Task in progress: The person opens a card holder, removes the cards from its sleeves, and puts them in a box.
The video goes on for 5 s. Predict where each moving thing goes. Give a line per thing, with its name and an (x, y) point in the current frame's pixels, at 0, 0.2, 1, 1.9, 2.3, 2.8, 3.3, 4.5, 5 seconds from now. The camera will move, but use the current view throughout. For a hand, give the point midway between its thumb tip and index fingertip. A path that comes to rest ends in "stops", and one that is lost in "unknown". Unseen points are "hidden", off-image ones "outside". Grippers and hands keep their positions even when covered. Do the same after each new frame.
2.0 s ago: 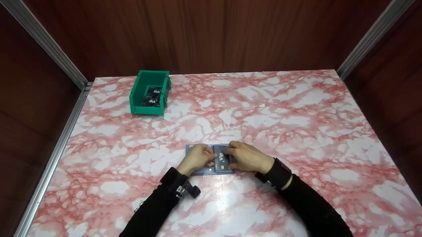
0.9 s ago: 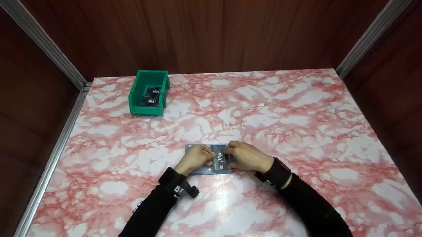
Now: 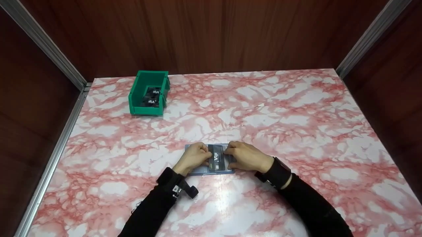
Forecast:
black VIP card: (216, 158) (216, 158) (214, 158) (205, 158) (201, 153) (189, 137) (169, 110) (141, 98) (145, 102)
left hand: (212, 152) (212, 152) (211, 152) (202, 152) (198, 148) (185, 134) (164, 108) (139, 97) (143, 101)

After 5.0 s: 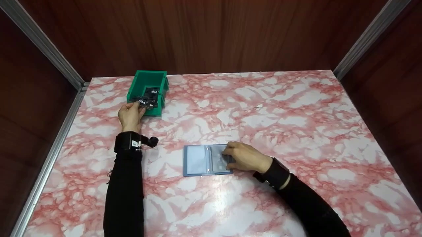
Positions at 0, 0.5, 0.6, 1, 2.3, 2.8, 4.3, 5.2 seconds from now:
left hand: (141, 101) (143, 102) (144, 102) (144, 103) (185, 126) (204, 151) (202, 163) (202, 164)

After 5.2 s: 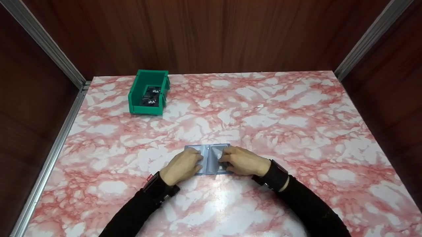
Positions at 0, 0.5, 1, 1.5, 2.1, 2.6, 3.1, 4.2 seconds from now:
left hand: (202, 163) (203, 162) (218, 169) (218, 167) (218, 167) (216, 166) (204, 165) (193, 166)
right hand: (227, 164) (226, 164) (226, 164) (226, 164) (225, 164) (225, 160) (227, 153) (230, 159)

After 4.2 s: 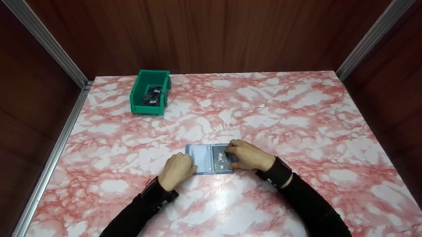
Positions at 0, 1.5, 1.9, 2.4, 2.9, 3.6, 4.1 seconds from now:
left hand: (193, 166) (210, 155) (218, 157) (218, 157) (218, 158) (218, 157) (219, 151)

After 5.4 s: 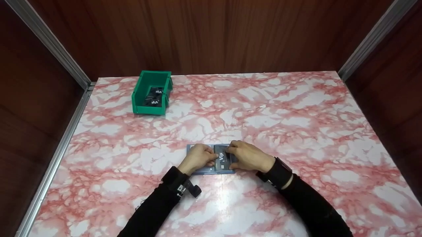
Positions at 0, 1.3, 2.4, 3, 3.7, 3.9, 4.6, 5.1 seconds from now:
black VIP card: (222, 158) (218, 157) (214, 157) (214, 157) (208, 156) (206, 155) (186, 125) (163, 97)
left hand: (220, 155) (215, 153) (212, 151) (212, 151) (205, 150) (204, 149) (182, 123) (160, 97)

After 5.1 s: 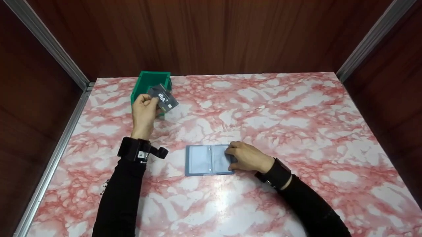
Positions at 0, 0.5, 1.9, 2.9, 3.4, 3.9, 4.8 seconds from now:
black VIP card: (162, 98) (144, 97) (149, 104) (153, 103) stops
left hand: (159, 97) (143, 97) (146, 103) (159, 105) (195, 130) (205, 159) (204, 162)

